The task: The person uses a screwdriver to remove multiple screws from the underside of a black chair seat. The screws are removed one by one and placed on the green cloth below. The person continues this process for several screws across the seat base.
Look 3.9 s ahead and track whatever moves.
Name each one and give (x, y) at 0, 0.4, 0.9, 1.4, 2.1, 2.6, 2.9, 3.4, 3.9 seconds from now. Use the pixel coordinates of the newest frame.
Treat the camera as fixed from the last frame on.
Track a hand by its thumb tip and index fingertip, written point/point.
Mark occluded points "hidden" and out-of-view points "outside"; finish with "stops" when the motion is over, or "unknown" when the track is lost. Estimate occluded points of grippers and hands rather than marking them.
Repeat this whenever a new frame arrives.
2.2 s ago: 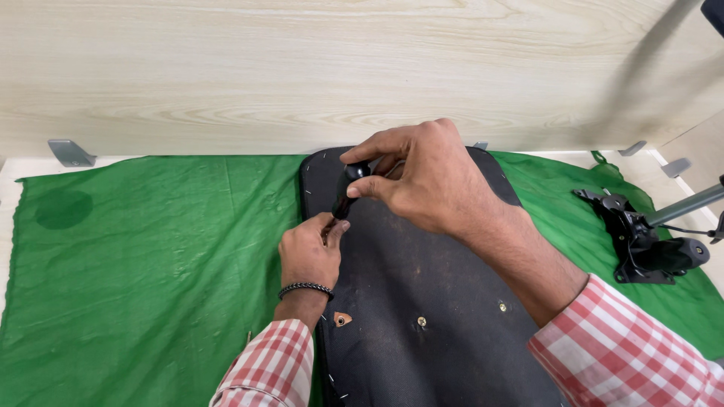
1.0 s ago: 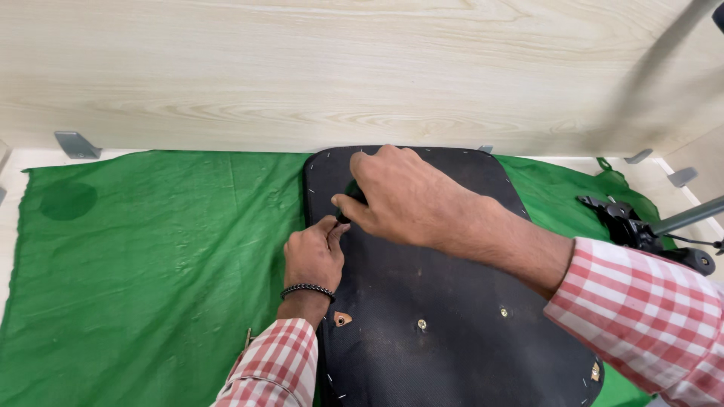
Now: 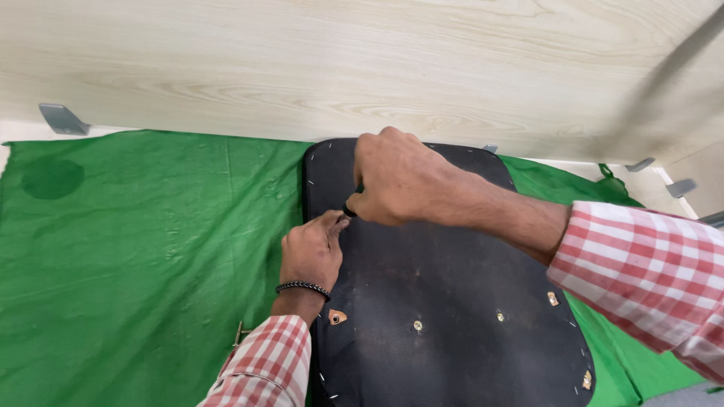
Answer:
black-handled screwdriver: (353, 205) (358, 212) (346, 212) (363, 217) (357, 216) (355, 206) (358, 192) (391, 255) (385, 299)
brass screw: (246, 331) (246, 331) (246, 331) (246, 331) (246, 331) (246, 331) (246, 331) (258, 326) (269, 322)
left hand: (343, 219)/(342, 213) (343, 222)/(343, 218) (347, 221)/(340, 219) (340, 223)/(335, 222) (337, 224)/(332, 229) (324, 228)/(322, 211) (326, 247)/(315, 219) (269, 297)/(260, 277) (278, 304)/(272, 285)
right hand: (369, 201)/(393, 206) (377, 224)/(376, 202) (366, 210)/(380, 204) (382, 227)/(382, 204) (372, 211)/(398, 209) (372, 205)/(399, 212) (365, 201)/(382, 188) (410, 264)/(403, 261) (404, 327)/(407, 301)

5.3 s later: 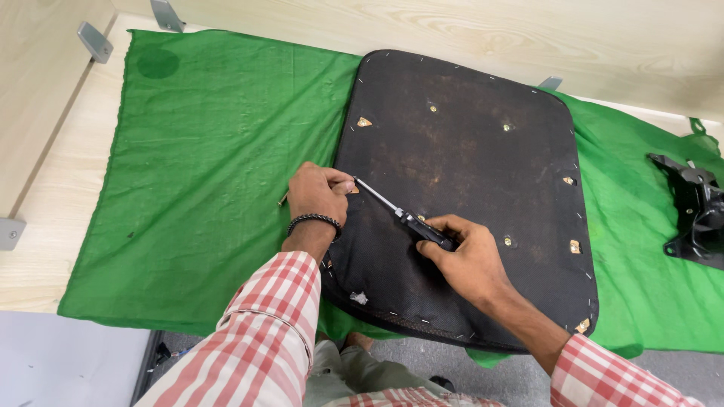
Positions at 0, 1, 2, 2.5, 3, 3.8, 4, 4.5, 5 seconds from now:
black-handled screwdriver: (414, 224) (425, 189) (381, 148) (370, 140) (391, 146) (370, 159) (384, 152) (382, 148) (385, 144)
left hand: (351, 183)/(351, 184) (357, 194)/(353, 185) (364, 205)/(361, 191) (350, 194)/(364, 186) (366, 189)/(367, 181) (361, 193)/(362, 191) (373, 192)/(363, 192) (369, 185)/(368, 189) (373, 185)/(368, 189)
right hand: (423, 247)/(423, 232) (431, 201)/(456, 178) (366, 148)/(390, 118) (366, 154)/(356, 100) (370, 152)/(370, 106) (370, 178)/(348, 144) (355, 160)/(372, 132) (369, 158)/(370, 120) (376, 154)/(364, 105)

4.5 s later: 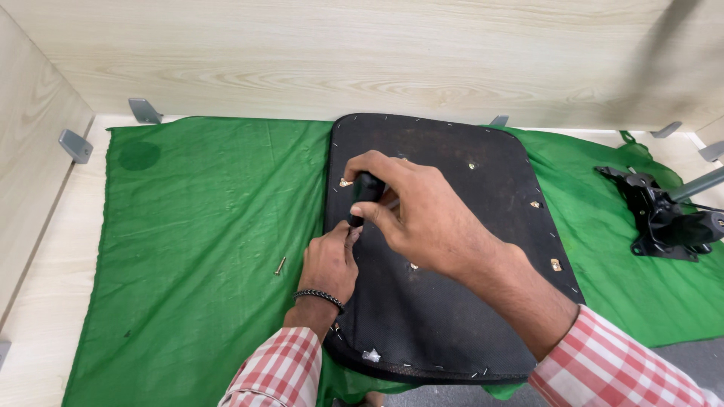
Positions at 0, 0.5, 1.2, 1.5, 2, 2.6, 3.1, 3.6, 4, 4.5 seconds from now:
black-handled screwdriver: (362, 199) (364, 199) (366, 203) (368, 208) (377, 202) (375, 209) (370, 206) stops
right hand: (352, 210)/(347, 176) (357, 208)/(341, 168) (347, 210)/(359, 186) (357, 210)/(343, 177) (363, 200)/(381, 192) (356, 208)/(373, 200) (359, 217)/(389, 213) (362, 215)/(361, 185) (365, 211)/(343, 187) (351, 205)/(347, 173)

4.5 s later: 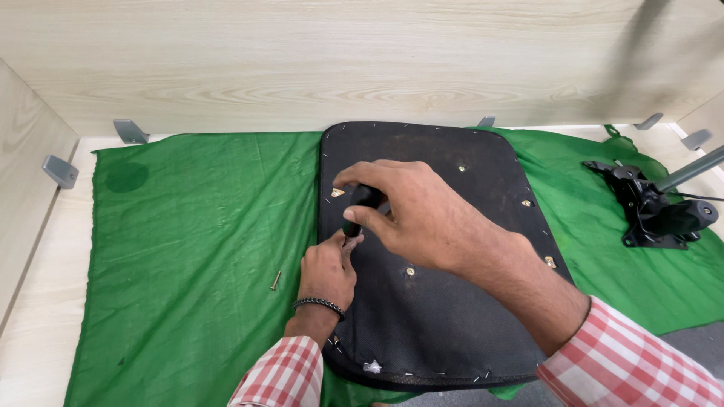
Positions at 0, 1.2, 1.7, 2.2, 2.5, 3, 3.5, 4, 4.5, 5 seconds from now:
left hand: (355, 236)/(357, 238) (351, 235)/(354, 234) (355, 241)/(352, 237) (352, 239)/(347, 244) (351, 239)/(352, 237) (342, 241)/(354, 235) (356, 235)/(360, 234) (351, 243)/(346, 248) stops
right hand: (342, 214)/(337, 182) (352, 204)/(343, 179) (349, 204)/(359, 183) (360, 209)/(379, 200) (348, 211)/(358, 186) (368, 203)/(344, 159) (360, 205)/(361, 172) (346, 221)/(366, 201) (350, 213)/(358, 197) (349, 220)/(369, 198)

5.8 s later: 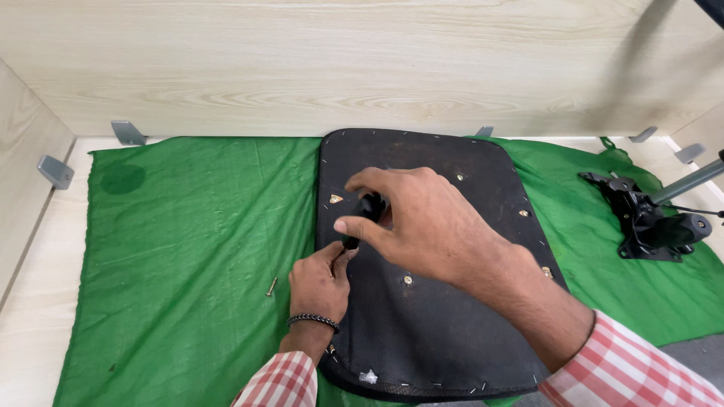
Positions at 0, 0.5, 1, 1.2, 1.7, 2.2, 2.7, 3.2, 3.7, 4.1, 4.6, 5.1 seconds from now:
black-handled screwdriver: (362, 219) (361, 215) (359, 218) (360, 219) (356, 222) (355, 220) (363, 232) (365, 237) (354, 246) (346, 248) (342, 252) (368, 244)
left hand: (351, 245)/(347, 250) (347, 249)/(341, 245) (354, 252)/(343, 248) (345, 252)/(345, 254) (349, 249)/(344, 252) (349, 245)/(344, 249) (350, 250)/(348, 248) (352, 256)/(345, 252) (344, 263)/(340, 258) stops
right hand: (339, 226)/(352, 190) (347, 220)/(388, 209) (353, 221)/(392, 214) (340, 220)/(355, 179) (342, 227)/(368, 208) (352, 231)/(351, 201) (357, 250)/(367, 224) (364, 244)/(382, 233) (389, 254)/(383, 239) (355, 242)/(379, 232) (376, 256)/(385, 252) (372, 241)/(400, 243)

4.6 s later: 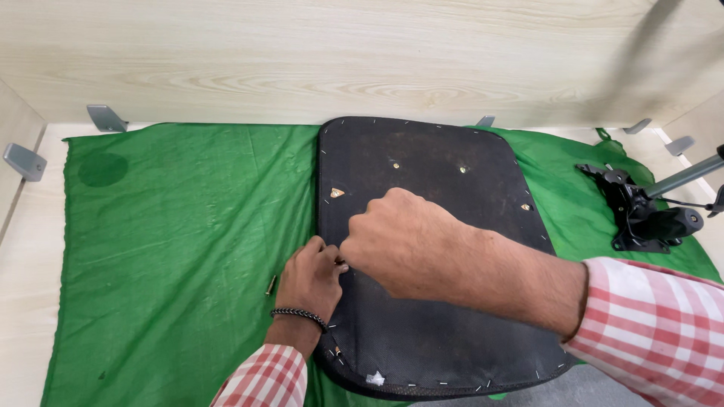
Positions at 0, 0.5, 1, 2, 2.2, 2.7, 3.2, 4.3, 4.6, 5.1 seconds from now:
black-handled screwdriver: (345, 258) (372, 249) (366, 248) (354, 248) (355, 253) (349, 262) (347, 267) (397, 264) (404, 269) (401, 260)
left hand: (342, 266)/(335, 264) (344, 263)/(339, 261) (343, 265)/(335, 265) (343, 264)/(337, 263) (342, 264)/(338, 265) (348, 267)/(339, 266) (344, 262)/(339, 263) (329, 280)/(329, 254) (326, 283)/(313, 252) (273, 298)/(250, 278)
right hand: (381, 261)/(390, 257) (376, 246)/(406, 248) (378, 274)/(380, 266) (380, 250)/(397, 245) (363, 252)/(388, 242) (388, 269)/(384, 260) (369, 263)/(372, 247) (419, 279)/(410, 265) (426, 287)/(419, 270) (421, 284)/(420, 264)

